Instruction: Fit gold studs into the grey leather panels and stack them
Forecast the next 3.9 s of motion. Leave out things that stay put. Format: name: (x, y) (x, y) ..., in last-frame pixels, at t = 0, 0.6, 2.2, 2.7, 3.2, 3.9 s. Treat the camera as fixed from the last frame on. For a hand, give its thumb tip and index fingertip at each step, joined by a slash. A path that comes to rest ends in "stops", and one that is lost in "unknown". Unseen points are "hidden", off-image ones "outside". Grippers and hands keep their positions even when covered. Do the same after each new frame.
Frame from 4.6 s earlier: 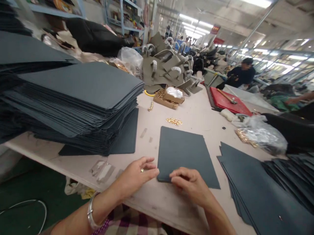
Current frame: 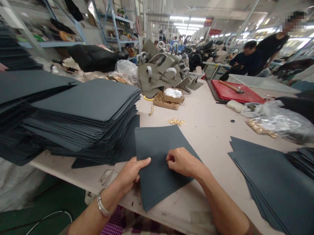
grey leather panel: (162, 162) (164, 166) hidden hidden hidden (160, 171)
left hand: (153, 159)/(147, 164) (153, 160)/(145, 170) unknown
right hand: (173, 162)/(169, 165) (162, 158)/(162, 158) (179, 124)/(180, 123) (191, 125)/(189, 124) (206, 134)/(204, 133) (160, 165)/(160, 167)

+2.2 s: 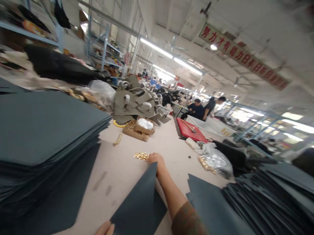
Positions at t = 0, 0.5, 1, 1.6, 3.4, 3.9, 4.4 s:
right hand: (145, 160)/(147, 158) (157, 162)/(155, 160) (168, 179)/(167, 176) (109, 231)/outside (221, 221)/(213, 189) (205, 229)/(201, 213) (196, 194)/(195, 192)

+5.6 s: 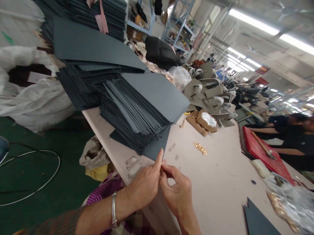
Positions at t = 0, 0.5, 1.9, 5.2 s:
grey leather panel: (157, 95) (157, 95) (188, 206) (191, 185)
gold stud: (165, 171) (151, 163) hidden hidden
left hand: (157, 174)/(162, 149) (155, 168)/(158, 147) (172, 175)/(174, 177) (153, 193)/(170, 182)
right hand: (165, 173)/(160, 168) (160, 165)/(155, 163) outside (219, 154)/(215, 154)

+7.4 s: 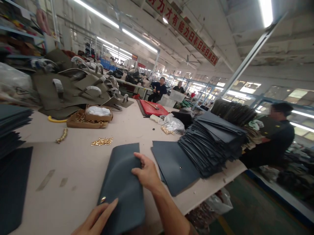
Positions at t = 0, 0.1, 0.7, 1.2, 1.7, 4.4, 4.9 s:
grey leather panel: (123, 186) (147, 174) (179, 160) stops
grey leather panel: (12, 114) (12, 114) (12, 114) (12, 114) outside hidden hidden
gold stud: (104, 199) (134, 183) (184, 167) stops
gold stud: hidden hidden (63, 234) outside hidden hidden hidden
right hand: (133, 168)/(133, 151) (154, 160)/(152, 147) (98, 208)/(91, 204) outside outside (110, 144)/(110, 145) unknown

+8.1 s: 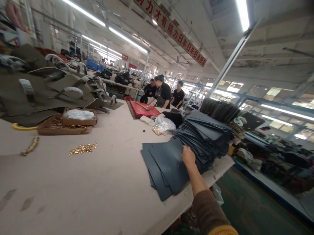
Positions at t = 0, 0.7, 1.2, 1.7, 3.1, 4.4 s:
grey leather panel: (172, 163) (164, 164) (118, 180) stops
gold stud: (177, 166) (173, 165) hidden hidden hidden (124, 195)
right hand: (181, 152)/(183, 148) (174, 154)/(176, 151) (152, 156)/(153, 153) outside unknown

